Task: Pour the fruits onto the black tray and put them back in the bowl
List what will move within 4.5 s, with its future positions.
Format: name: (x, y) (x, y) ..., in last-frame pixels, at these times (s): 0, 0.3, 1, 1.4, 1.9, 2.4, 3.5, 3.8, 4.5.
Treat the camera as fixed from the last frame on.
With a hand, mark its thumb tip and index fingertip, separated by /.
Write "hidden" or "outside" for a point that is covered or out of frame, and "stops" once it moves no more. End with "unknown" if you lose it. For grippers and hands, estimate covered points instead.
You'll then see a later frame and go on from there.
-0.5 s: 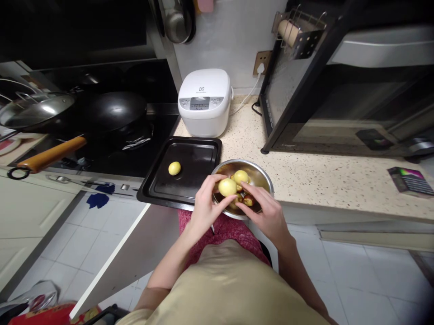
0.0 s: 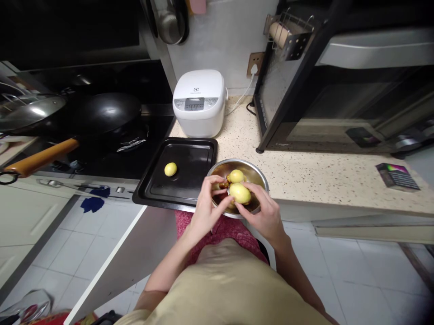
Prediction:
pale yellow passion fruit: (239, 193) (250, 190) (245, 190) stops
oval yellow passion fruit: (170, 169) (170, 169) (172, 168) (172, 171) (174, 172) (219, 186) (228, 188) stops
left hand: (232, 196)/(224, 182) (193, 174)/(188, 164) (181, 177)/(177, 163) (176, 177)/(175, 166) (177, 177)/(175, 166) (222, 194)/(225, 179) (228, 197)/(233, 183) stops
right hand: (240, 200)/(240, 184) (248, 196)/(249, 182) stops

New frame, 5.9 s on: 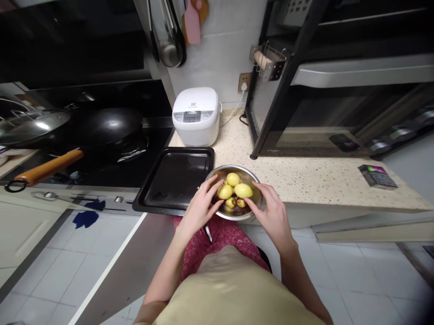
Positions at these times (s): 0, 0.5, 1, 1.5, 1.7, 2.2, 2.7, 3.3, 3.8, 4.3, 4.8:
stainless steel bowl: (233, 192) (233, 192) (234, 192) (226, 173) (212, 165) (196, 167) (193, 164) (195, 164) (195, 160) (206, 151) (240, 174)
pale yellow passion fruit: (243, 190) (243, 190) (244, 190) (235, 168) (219, 159) (195, 170) (189, 171) (192, 169) (185, 170) stops
oval yellow passion fruit: (225, 191) (225, 191) (225, 192) (217, 175) (204, 169) (185, 181) (183, 187) hidden hidden hidden (179, 190)
round yellow passion fruit: (233, 180) (233, 180) (233, 180) (222, 161) (206, 155) (181, 169) (177, 175) hidden hidden hidden (178, 176)
dark red jujube: (220, 199) (220, 199) (220, 201) (214, 185) (203, 179) hidden hidden hidden hidden (187, 192) (187, 192)
left hand: (223, 201)/(226, 180) (206, 192)/(207, 177) (207, 196)/(208, 180) (210, 223)/(201, 178) (207, 212)/(191, 174) (197, 194)/(180, 167) (196, 188)/(180, 167) (195, 188)/(182, 166) (195, 187)/(186, 167) (196, 189)/(187, 168) (202, 191)/(208, 180)
right hand: (247, 197)/(251, 184) (265, 194)/(266, 187) (249, 197)/(248, 197) (246, 176)/(243, 179) (230, 164)/(226, 169) (210, 157)/(209, 162) (201, 150)/(198, 148) (202, 149)/(199, 147) (199, 145)/(196, 142) (213, 138)/(210, 131) (258, 169)/(256, 165)

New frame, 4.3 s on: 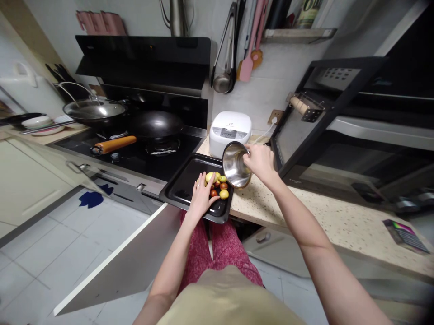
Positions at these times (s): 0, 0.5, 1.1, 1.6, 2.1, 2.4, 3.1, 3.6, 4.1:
stainless steel bowl: (237, 164) (262, 193) (257, 207) (261, 205) stops
yellow jujube with brown patches: hidden hidden hidden (241, 198) (255, 202) (262, 203) (261, 206) (264, 202) (265, 201)
dark red jujube: (214, 192) (214, 192) (214, 192) (214, 192) (214, 192) (215, 193) (219, 194) (221, 196) (245, 198)
left hand: (217, 196)/(214, 175) (223, 199)/(231, 191) (224, 201)/(228, 196) (243, 204)/(243, 193) (247, 209)/(249, 197) (226, 197)/(228, 189) (216, 199)/(220, 194) (218, 202)/(222, 197) (244, 207)/(244, 197)
right hand: (248, 154)/(245, 148) (283, 193)/(279, 189) (277, 206)/(273, 205) (280, 203)/(274, 197) (252, 206)/(252, 198) (262, 207)/(258, 200) (261, 207)/(258, 199) (267, 201)/(265, 198) (253, 208)/(248, 202)

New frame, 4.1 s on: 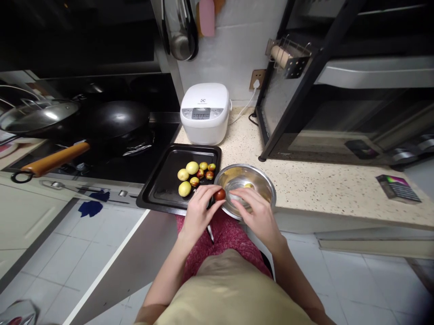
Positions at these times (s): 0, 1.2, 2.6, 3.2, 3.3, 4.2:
dark red jujube: (220, 194) (248, 202) hidden hidden hidden (250, 198)
yellow-green jujube: (195, 181) hidden (210, 186) (238, 187) (239, 186) (241, 183)
left hand: (224, 200)/(223, 189) (208, 189)/(211, 182) (215, 192)/(212, 181) (229, 202)/(232, 194) (227, 201)/(230, 195) (206, 185)/(214, 171)
right hand: (235, 199)/(229, 194) (246, 203)/(246, 202) (242, 194)/(240, 191) (237, 192)/(233, 185) (239, 189)/(233, 183) (249, 187)/(242, 183)

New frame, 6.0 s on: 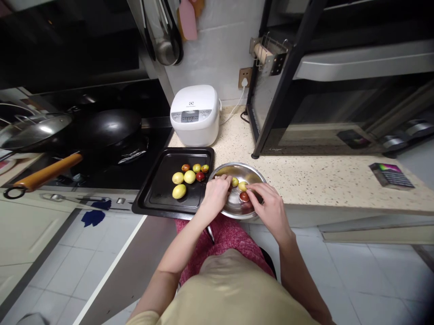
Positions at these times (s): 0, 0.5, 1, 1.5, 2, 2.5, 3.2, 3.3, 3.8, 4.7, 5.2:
mottled red and yellow jujube: (200, 177) hidden hidden hidden (206, 188) (226, 197) stops
green jujube with brown spots: (205, 168) (205, 168) (205, 168) (205, 168) (205, 168) (205, 168) (205, 168) (205, 168) hidden hidden (228, 197)
left hand: (226, 191)/(230, 186) (207, 177)/(210, 169) (203, 180)/(203, 178) (199, 189)/(204, 185) (208, 192)/(208, 186) (223, 203)/(230, 195) (208, 193)/(210, 187) (205, 190)/(207, 185) (205, 172)/(210, 167) (204, 173)/(208, 169) (228, 203)/(232, 193)
right hand: (249, 191)/(244, 190) (246, 191)/(242, 191) (244, 191)/(240, 191) (243, 191)/(240, 191) (238, 193)/(233, 193) (225, 201)/(224, 194) (229, 201)/(225, 198) (229, 201)/(225, 198) (231, 201)/(228, 196) (243, 193)/(238, 193) (226, 201)/(225, 192)

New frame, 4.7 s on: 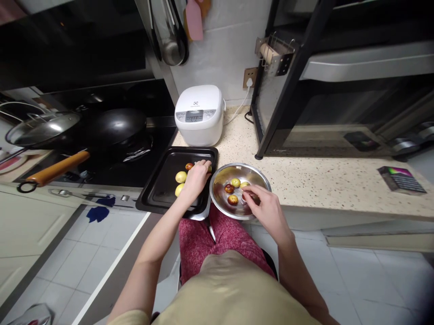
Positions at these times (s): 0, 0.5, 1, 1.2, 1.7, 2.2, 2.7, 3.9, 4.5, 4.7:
green jujube with brown spots: hidden (231, 197) (241, 197) (240, 198) (238, 201) stops
yellow-green jujube: (199, 168) (199, 168) (199, 168) (199, 168) (199, 168) (206, 168) (213, 169) (237, 192) stops
left hand: (207, 172)/(211, 169) (230, 202)/(235, 193) (239, 224)/(238, 199) (235, 217)/(237, 200) (223, 197)/(224, 185) (201, 168)/(203, 169) (214, 174)/(218, 167) (192, 181)/(194, 173) (187, 168)/(193, 166) (187, 169)/(194, 165)
right hand: (246, 194)/(241, 193) (229, 200)/(228, 192) (243, 201)/(237, 195) (241, 201)/(235, 196) (238, 202)/(234, 197) (246, 193)/(243, 192) (244, 192)/(242, 189) (238, 194)/(234, 188) (240, 194)/(235, 189) (243, 194)/(235, 191)

